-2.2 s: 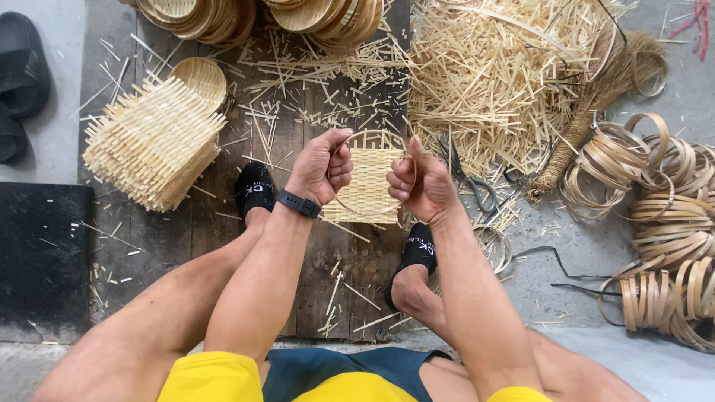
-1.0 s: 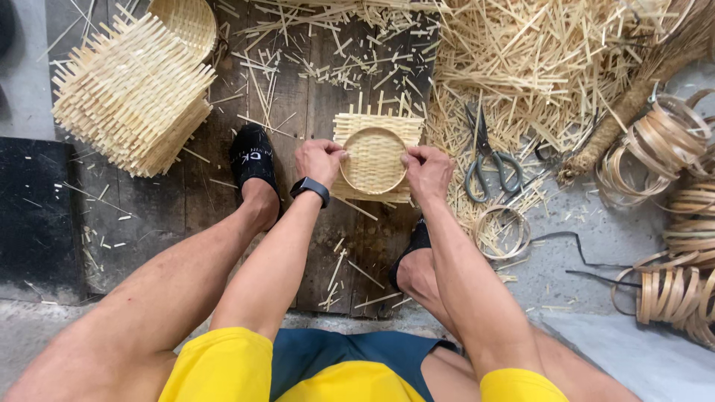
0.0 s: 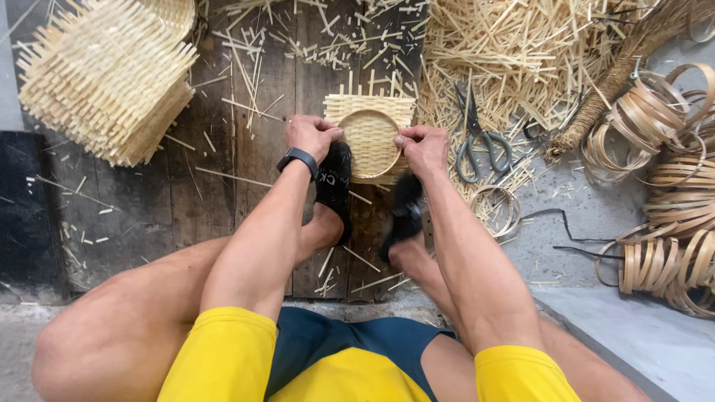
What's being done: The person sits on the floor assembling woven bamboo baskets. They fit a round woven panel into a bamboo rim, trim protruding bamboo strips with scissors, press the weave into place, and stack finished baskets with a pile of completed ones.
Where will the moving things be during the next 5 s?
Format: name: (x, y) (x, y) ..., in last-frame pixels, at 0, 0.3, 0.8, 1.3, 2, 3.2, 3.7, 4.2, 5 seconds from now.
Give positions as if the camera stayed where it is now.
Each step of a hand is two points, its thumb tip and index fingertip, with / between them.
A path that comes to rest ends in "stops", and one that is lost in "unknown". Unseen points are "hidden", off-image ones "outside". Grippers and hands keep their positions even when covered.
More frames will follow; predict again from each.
woven bamboo panel: (369, 137) (369, 137) (369, 137) (379, 138) (379, 141) (369, 152) (362, 154) (369, 140) (363, 128)
left hand: (341, 128)/(335, 126) (343, 131)/(336, 128) (342, 134)/(335, 127) (382, 110)/(381, 106) (378, 106)/(376, 106) (362, 101)/(340, 81) (338, 124)/(336, 127) (359, 123)/(352, 102) (373, 152)/(354, 116)
right hand: (395, 136)/(399, 128) (391, 139)/(395, 131) (398, 136)/(402, 129) (359, 168)/(357, 184) (358, 170)/(360, 176) (359, 87)/(358, 98) (345, 111)/(363, 117) (476, 77)/(481, 87) (468, 167)/(487, 148)

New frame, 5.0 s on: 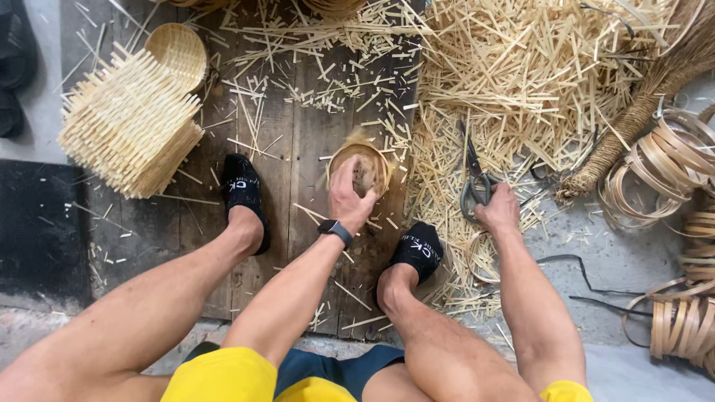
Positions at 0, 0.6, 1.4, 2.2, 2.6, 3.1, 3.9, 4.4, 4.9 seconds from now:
bamboo rim ring: (359, 170) (373, 180) (374, 180) (370, 184) (363, 179) (369, 188) (376, 185) (372, 187) (367, 185)
woven bamboo panel: (359, 165) (373, 178) (374, 180) (369, 180) (362, 175) (368, 182) (376, 183) (372, 187) (367, 185)
large metal scissors: (477, 179) (430, 205) (428, 187) (429, 185) (427, 183) (425, 182) (421, 192) (422, 188) (420, 184)
round wooden mold: (362, 171) (376, 175) (375, 183) (373, 186) (363, 178) (373, 187) (379, 190) (375, 192) (371, 185)
left hand: (372, 187)/(353, 152) (376, 206)/(387, 180) (383, 205)/(380, 180) (363, 207)/(377, 183) (360, 201)/(353, 160) (349, 199)/(373, 175) (387, 204)/(367, 166) (380, 213)/(386, 169) (371, 212)/(393, 184)
right hand: (475, 203)/(496, 184) (424, 224)/(455, 212) (438, 203)/(463, 194) (440, 197)/(461, 192) (445, 190)/(456, 186) (436, 199)/(455, 185) (429, 212)/(454, 203) (438, 204)/(450, 195) (442, 198)/(453, 199)

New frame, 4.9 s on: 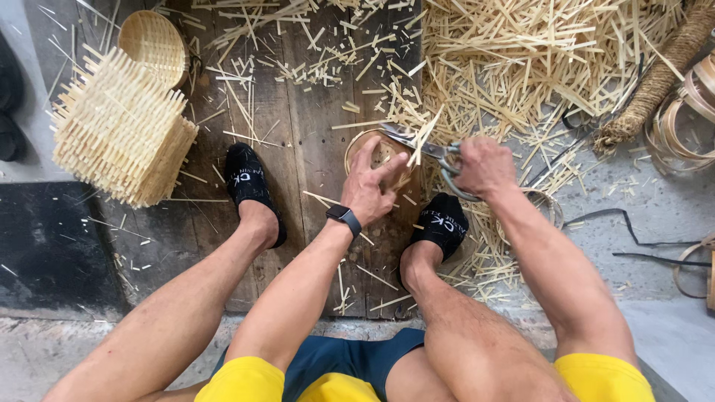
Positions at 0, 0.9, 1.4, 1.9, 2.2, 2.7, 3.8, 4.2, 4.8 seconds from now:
bamboo rim ring: (378, 161) (392, 161) (391, 160) (391, 165) (382, 162) (376, 160) (400, 172) stops
woven bamboo panel: (378, 161) (392, 162) (391, 161) (391, 165) (382, 162) (376, 161) (400, 172) (395, 181) (399, 180)
large metal scissors: (436, 152) (500, 133) stops
round wooden mold: (382, 160) (393, 188) (396, 184) (390, 183) (384, 184) (379, 183) hidden hidden hidden
left hand: (386, 188)/(406, 155) (387, 169)/(390, 151) (374, 171)/(377, 154) (383, 175)/(389, 156) (370, 171)/(379, 155) (365, 170)/(369, 152) (387, 151)/(376, 135) (388, 128)/(386, 154) (399, 165)/(391, 146)
right hand: (461, 163)/(473, 162) (409, 173)/(405, 158) (415, 174)/(414, 154) (405, 172)/(403, 158) (398, 163)/(406, 164) (404, 165)/(401, 156) (425, 158)/(423, 150) (409, 136)/(409, 158) (402, 181)/(416, 159)

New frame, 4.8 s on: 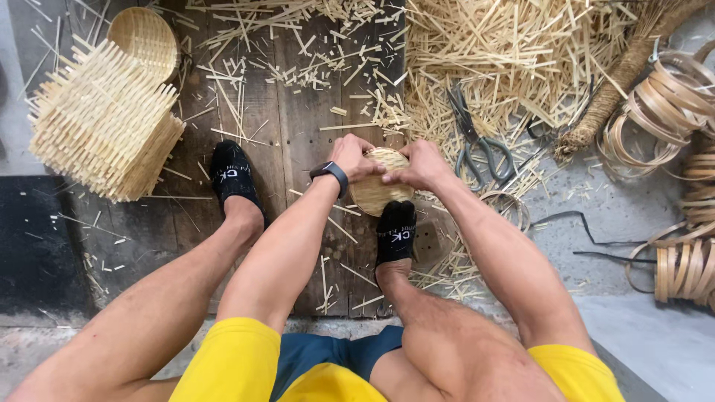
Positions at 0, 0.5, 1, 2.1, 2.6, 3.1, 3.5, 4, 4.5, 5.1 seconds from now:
bamboo rim ring: (381, 181) (378, 178) (361, 172) (334, 171) (334, 154) outside stops
woven bamboo panel: (381, 183) (378, 178) (361, 172) (334, 171) (334, 154) outside stops
round wooden mold: hidden hidden (373, 172) (452, 157) (453, 164) (445, 164) (382, 166) (361, 158) (360, 158) hidden
woven bamboo panel: (102, 115) (102, 115) (102, 115) (102, 115) (102, 115) (102, 115) (102, 115) (105, 111) (107, 36) (354, 159)
left hand: (382, 168)/(375, 151) (378, 147)/(352, 136) (350, 154)/(357, 144) (303, 140)/(317, 152) (322, 113)/(323, 119) (343, 42)/(345, 50) (365, 147)/(363, 140) (157, 132)/(113, 98) (144, 86)/(149, 83) (335, 158)/(328, 149)
right hand: (384, 183)/(397, 164) (381, 175)/(397, 157) (367, 180)/(393, 156) (451, 158)/(461, 161) (455, 163)/(457, 167) (448, 159)/(448, 163) (396, 156)/(388, 157) (378, 162)/(375, 153) (412, 146)/(403, 145) (384, 162)/(388, 154)

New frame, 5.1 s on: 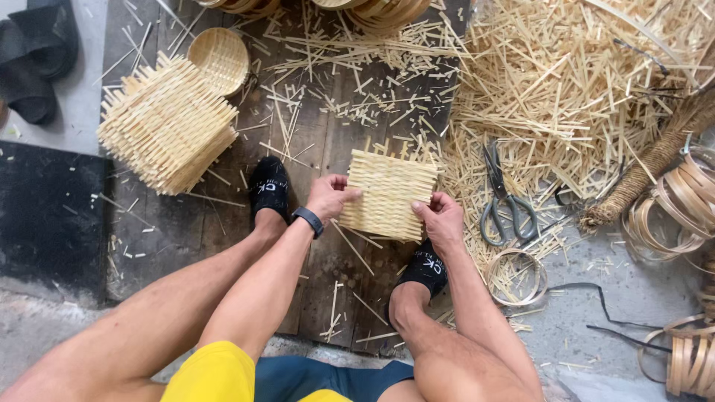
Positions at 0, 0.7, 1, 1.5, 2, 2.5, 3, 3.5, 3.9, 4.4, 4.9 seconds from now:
bamboo rim ring: (517, 277) (513, 278) (526, 266) (512, 279) (473, 315) (603, 392) (525, 279) (427, 240) (392, 214) (392, 199) (387, 195)
left hand: (367, 189)/(361, 179) (323, 175)/(303, 155) (328, 159)/(312, 138) (382, 169)/(377, 151) (449, 118)/(440, 193) (613, 203)/(583, 266) (490, 166)/(499, 190) (381, 131)/(374, 167) (362, 133)/(350, 159) (366, 172)/(365, 166) (363, 179)/(359, 173)
right hand: (412, 201)/(417, 194) (533, 268)/(552, 268) (551, 247)/(554, 244) (648, 218)/(657, 214) (451, 211)/(451, 196) (601, 283)/(607, 275) (569, 213)/(558, 201) (485, 153)/(449, 170) (446, 157)/(418, 172) (423, 186)/(426, 182) (420, 190)/(426, 185)

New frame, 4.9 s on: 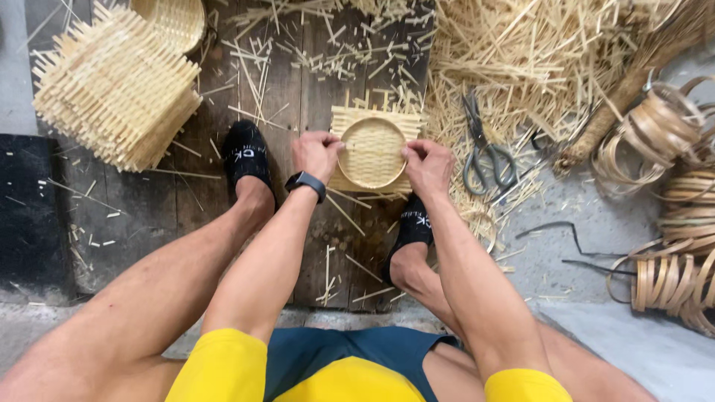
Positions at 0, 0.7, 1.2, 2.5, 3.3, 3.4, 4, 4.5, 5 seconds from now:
large metal scissors: (481, 146) (481, 146) (481, 146) (481, 146) (481, 146) (481, 146) (481, 146) (475, 150) (460, 159)
round wooden mold: hidden hidden hidden hidden hidden hidden (376, 137) (367, 153) (373, 132)
woven bamboo panel: (375, 150) (375, 150) (375, 150) (374, 134) (373, 123) (370, 125) (394, 109) (383, 149) (387, 127)
bamboo rim ring: (372, 152) (366, 150) (364, 149) (365, 141) (364, 129) (363, 131) (379, 125) (368, 153) (373, 131)
left hand: (343, 140)/(339, 135) (339, 141)/(335, 130) (339, 134)/(334, 128) (360, 103)/(360, 100) (368, 86)/(363, 88) (366, 87)/(362, 91) (379, 105)/(372, 84) (372, 170)/(367, 148) (384, 153)/(382, 119)
right hand: (403, 146)/(408, 140) (397, 137)/(398, 135) (394, 138)/(395, 136) (358, 159)/(357, 166) (378, 125)/(375, 141) (386, 103)/(391, 107) (461, 80)/(461, 78) (475, 172)/(497, 157) (456, 187)/(458, 174)

